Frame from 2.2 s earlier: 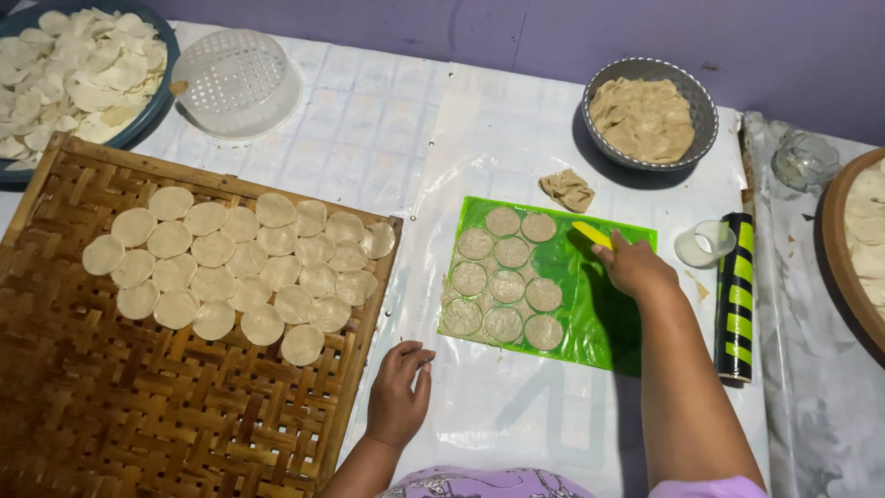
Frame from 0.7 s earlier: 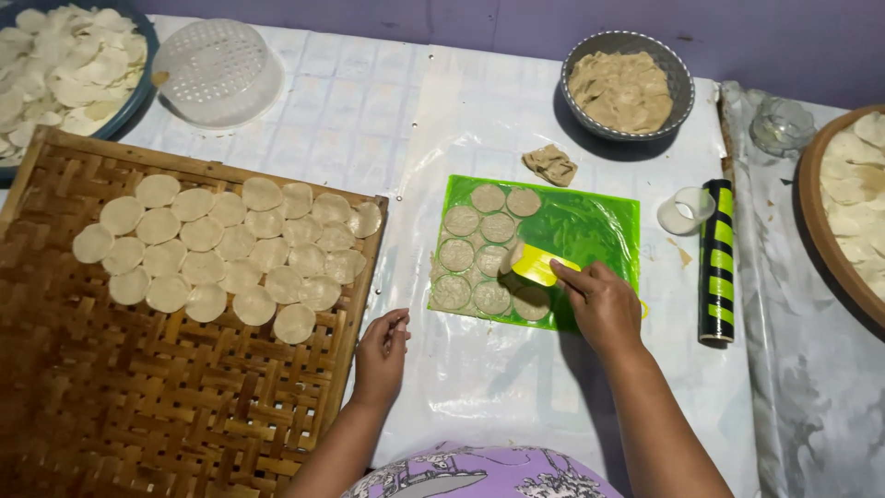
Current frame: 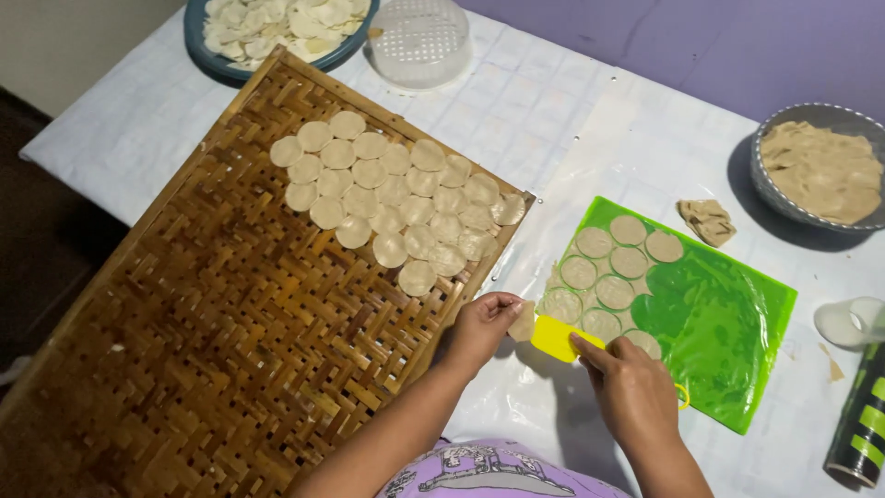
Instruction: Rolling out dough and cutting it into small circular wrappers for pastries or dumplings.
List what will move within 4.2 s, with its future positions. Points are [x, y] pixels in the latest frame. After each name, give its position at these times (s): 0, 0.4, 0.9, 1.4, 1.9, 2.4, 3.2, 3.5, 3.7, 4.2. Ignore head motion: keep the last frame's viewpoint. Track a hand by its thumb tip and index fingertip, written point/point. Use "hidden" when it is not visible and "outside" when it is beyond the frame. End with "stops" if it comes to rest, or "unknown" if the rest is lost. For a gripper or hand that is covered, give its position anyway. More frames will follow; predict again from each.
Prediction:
yellow plastic spatula: [570, 343] [569, 342] [560, 341] [572, 339] [686, 298] [688, 272] [518, 314] [518, 323] [519, 326] [527, 327]
round dough wrapper: [521, 322] [353, 279] [333, 242] [320, 240] stops
round dough wrapper: [664, 246] [664, 246] [664, 246] [664, 246] [664, 246] [664, 246] [487, 288] [342, 249] [294, 223] [302, 216]
left hand: [516, 311]/[521, 307] [360, 276]/[362, 269] [317, 241]/[323, 233] [302, 248]/[288, 217] [417, 286]/[416, 247] [465, 309]/[470, 277] [474, 289]/[472, 286] [334, 248]/[334, 246] [294, 232]/[290, 224] [291, 222]/[291, 219]
right hand: [590, 365]/[577, 346] [587, 367]/[577, 347] [583, 365]/[572, 343] [594, 364]/[584, 342] [698, 313]/[695, 305] [695, 289]/[699, 279] [537, 334]/[527, 316] [539, 344]/[530, 327] [540, 347]/[533, 328] [548, 349]/[541, 328]

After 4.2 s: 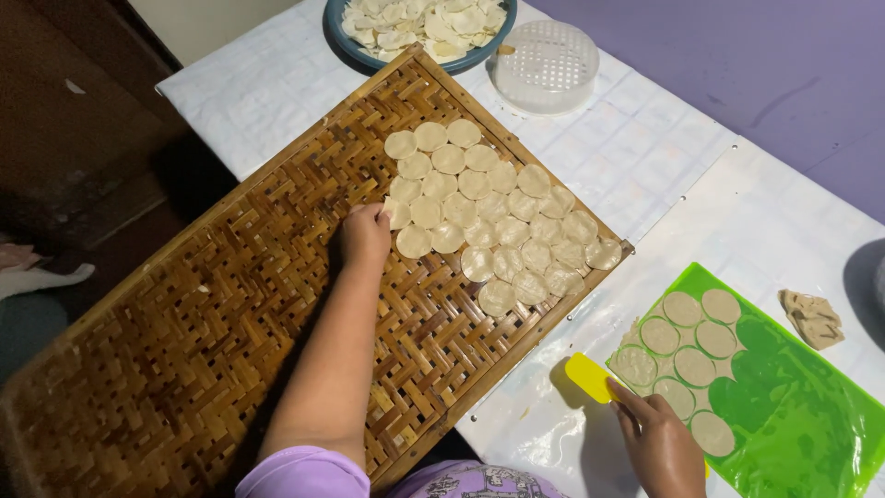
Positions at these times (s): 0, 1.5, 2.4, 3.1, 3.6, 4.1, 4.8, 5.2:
yellow plastic spatula: [597, 383] [751, 376] [823, 334] [789, 435] [745, 421] [758, 445] [704, 435] [814, 409]
small dough scrap: hidden hidden hidden hidden [706, 403] [706, 403] [743, 414] [766, 422]
left hand: [385, 218]/[384, 213] [530, 329]/[529, 300] [526, 334]/[534, 305] stops
right hand: [618, 413]/[613, 388] [755, 406]/[759, 395] [835, 353]/[817, 348] [809, 467]/[808, 452] [764, 452]/[755, 430] [775, 479]/[781, 453] [696, 452]/[693, 448] [786, 433]/[783, 434]

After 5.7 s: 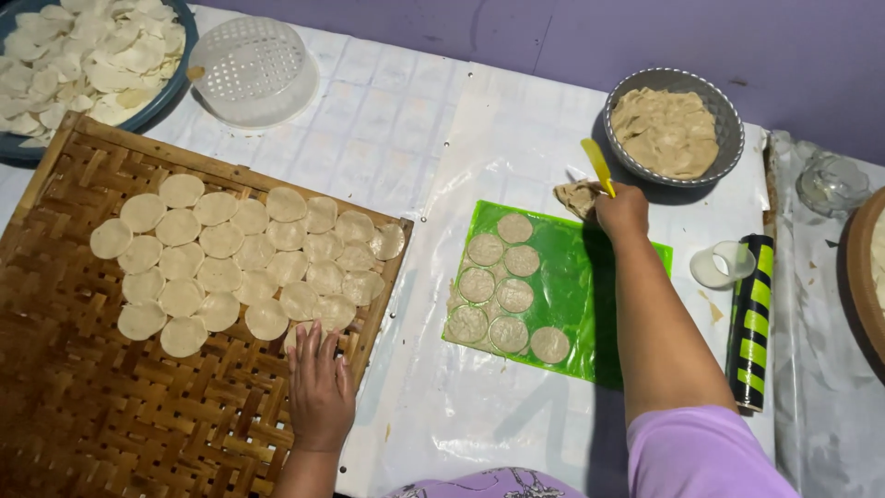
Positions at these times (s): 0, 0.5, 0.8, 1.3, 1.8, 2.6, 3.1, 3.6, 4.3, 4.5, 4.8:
yellow plastic spatula: [600, 170] [643, 239] [668, 239] [629, 243] [586, 252] [601, 219] [615, 356] [595, 389] [583, 367] [549, 374] [512, 399]
round dough wrapper: [549, 344] [549, 344] [549, 344] [549, 344] [549, 344] [549, 344] [549, 344] [549, 344] [548, 349] [514, 359] [464, 381]
small dough scrap: [601, 285] [628, 258] [608, 267] [572, 282] [562, 238] [581, 199] hidden hidden hidden hidden hidden
left hand: [343, 363]/[334, 332] [343, 360]/[333, 330] [341, 361]/[333, 333] [414, 395]/[417, 361] [420, 401]/[421, 366] [421, 399]/[420, 365] [417, 399]/[416, 364] [418, 404]/[415, 369] [416, 401]/[416, 369] [422, 369]/[438, 352] [443, 377]/[455, 374]
right hand: [605, 202]/[596, 188] [640, 267]/[641, 261] [644, 265]/[647, 250] [614, 256]/[636, 232] [608, 277]/[601, 258] [615, 239]/[616, 236] [638, 383]/[629, 359] [607, 415]/[607, 392] [610, 398]/[593, 372] [576, 401]/[559, 380] [545, 422]/[520, 398]

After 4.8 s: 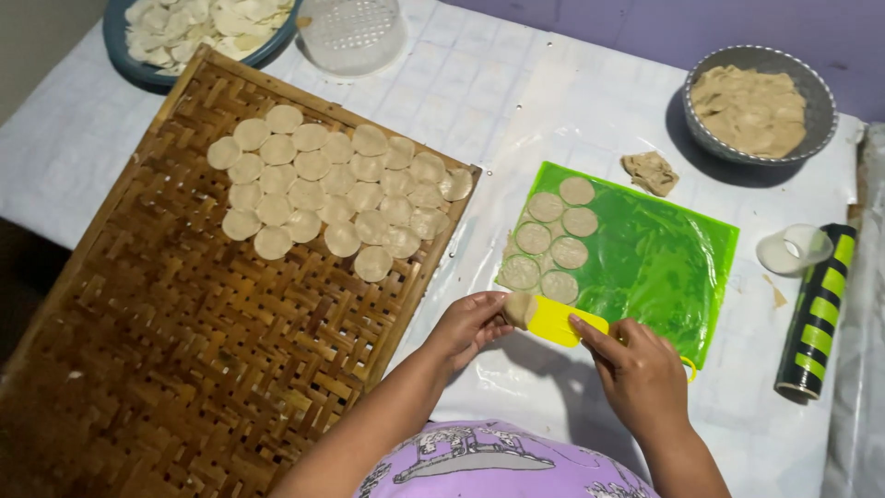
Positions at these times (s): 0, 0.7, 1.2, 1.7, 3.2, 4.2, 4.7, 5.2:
yellow plastic spatula: [564, 324] [543, 324] [545, 326] [587, 319] [598, 268] [502, 303] [511, 309] [511, 308]
round dough wrapper: [519, 308] [355, 275] [335, 270] stops
round dough wrapper: [568, 252] [568, 252] [568, 252] [568, 252] [565, 253] [419, 296] [326, 258] [310, 245]
left hand: [500, 301]/[511, 302] [333, 282]/[348, 266] [315, 290]/[313, 258] [328, 283]/[307, 245] [454, 320]/[464, 304] [400, 283]/[411, 277] [295, 239]/[314, 247] [277, 236]/[281, 233]
right hand: [593, 348]/[573, 323] [567, 348]/[556, 327] [569, 350]/[558, 331] [608, 344]/[604, 326] [616, 289]/[606, 274] [531, 324]/[514, 308] [537, 329]/[524, 311] [537, 330]/[524, 311]

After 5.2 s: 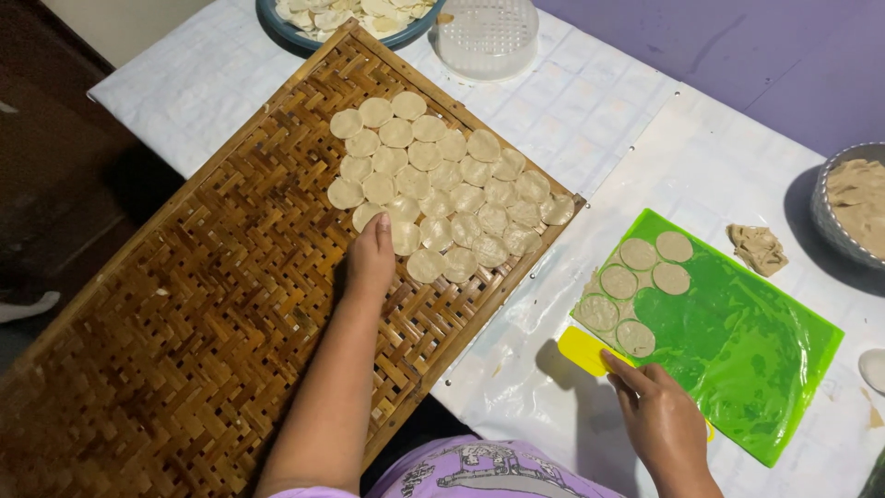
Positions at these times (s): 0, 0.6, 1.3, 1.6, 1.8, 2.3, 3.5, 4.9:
yellow plastic spatula: [593, 356] [702, 328] [701, 303] [605, 318] [568, 334] [566, 339] [693, 283] [547, 303]
round dough wrapper: [671, 278] [671, 278] [674, 277] [560, 295] [523, 316] [491, 295] [491, 287] [491, 287]
round dough wrapper: [673, 246] [673, 246] [673, 246] [673, 246] [673, 246] [673, 246] [673, 246] [358, 224]
left hand: [385, 222]/[383, 219] [456, 284]/[456, 271] [477, 286]/[491, 283] [523, 294]/[554, 317] [515, 307]/[522, 302] [489, 297]/[497, 283] [493, 314]/[496, 303] [358, 226]/[358, 215]
right hand: [617, 387]/[606, 362] [718, 348]/[706, 337] [712, 334]/[710, 309] [631, 353]/[614, 322] [592, 360]/[578, 334] [589, 364]/[578, 343] [704, 292]/[698, 291] [575, 328]/[560, 311]

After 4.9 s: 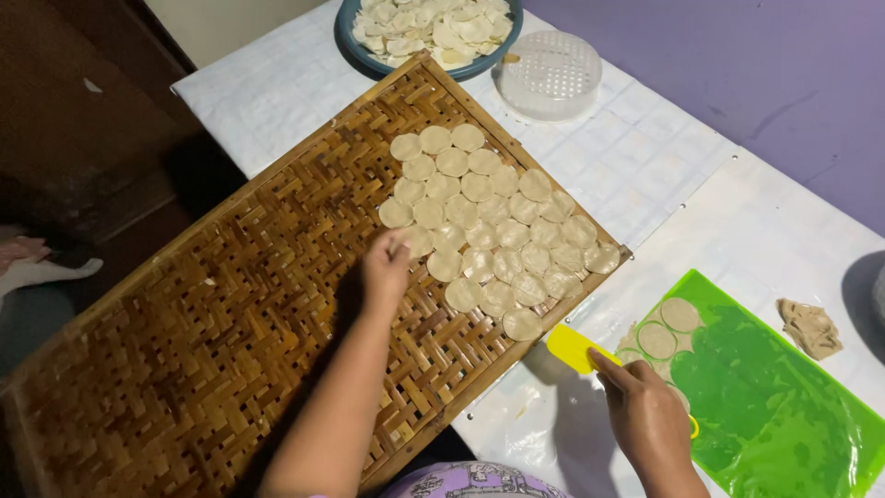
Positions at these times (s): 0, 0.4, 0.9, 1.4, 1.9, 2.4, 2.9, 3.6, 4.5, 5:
yellow plastic spatula: [581, 353] [583, 354] [594, 353] [718, 387] [702, 367] [708, 394] [727, 365] [805, 401] [739, 380] [706, 349]
round dough wrapper: [400, 245] [387, 198] [377, 189] stops
small dough scrap: hidden hidden hidden [658, 374] [658, 374] [672, 378] [710, 342] [777, 368] hidden hidden
left hand: [402, 248]/[403, 238] [385, 202]/[386, 191] [370, 197]/[368, 175] [473, 275]/[466, 246] [541, 353]/[546, 326] [537, 351]/[541, 325] stops
right hand: [607, 384]/[593, 363] [606, 384]/[595, 365] [616, 387]/[607, 364] [735, 413]/[727, 398] [706, 395]/[710, 377] [732, 418]/[717, 407] [733, 392]/[740, 377] [806, 441]/[843, 414] [739, 412]/[740, 393] [713, 374]/[704, 363]

